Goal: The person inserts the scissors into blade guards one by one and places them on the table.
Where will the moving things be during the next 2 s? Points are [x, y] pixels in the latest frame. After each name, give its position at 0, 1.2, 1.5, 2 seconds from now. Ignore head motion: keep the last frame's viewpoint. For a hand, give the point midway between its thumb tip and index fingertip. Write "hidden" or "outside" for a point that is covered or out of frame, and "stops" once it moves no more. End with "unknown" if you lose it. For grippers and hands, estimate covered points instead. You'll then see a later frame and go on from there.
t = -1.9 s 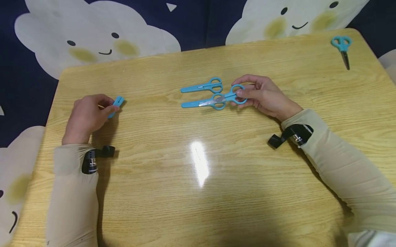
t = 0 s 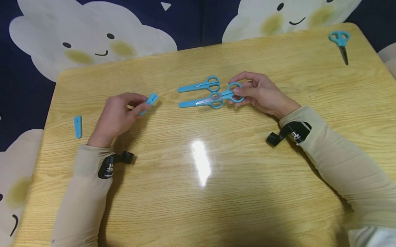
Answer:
blue blade guard: [148, 104] [172, 111] [177, 112] [184, 108]
left hand: [151, 103] [172, 110] [177, 110] [185, 107]

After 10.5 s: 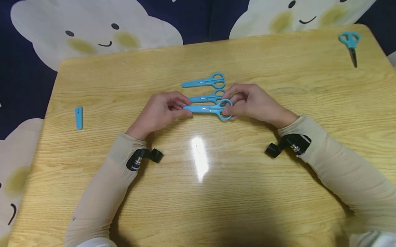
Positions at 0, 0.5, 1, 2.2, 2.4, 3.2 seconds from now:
blue blade guard: [196, 109] [197, 115] [197, 117] stops
left hand: [193, 110] [193, 118] stops

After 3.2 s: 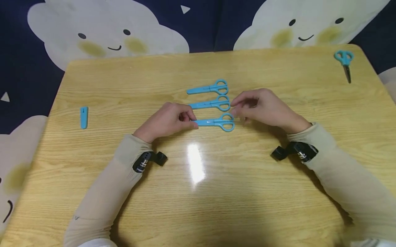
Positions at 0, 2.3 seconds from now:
right hand: [235, 110] [349, 53]

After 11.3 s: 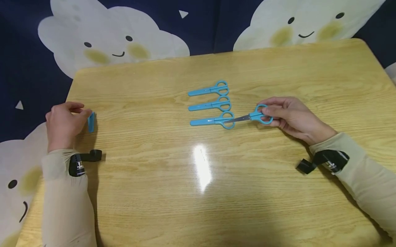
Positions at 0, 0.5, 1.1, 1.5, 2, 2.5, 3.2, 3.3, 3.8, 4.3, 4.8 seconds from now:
blue blade guard: [92, 122] [92, 122] [94, 120] [98, 116] [110, 109] [124, 107] [143, 109] [146, 109] [160, 112] [172, 114] [182, 117]
left hand: [88, 106] [90, 116] [95, 117] [99, 113] [110, 106] [125, 103] [145, 106] [148, 107] [160, 114] [168, 119] [177, 120]

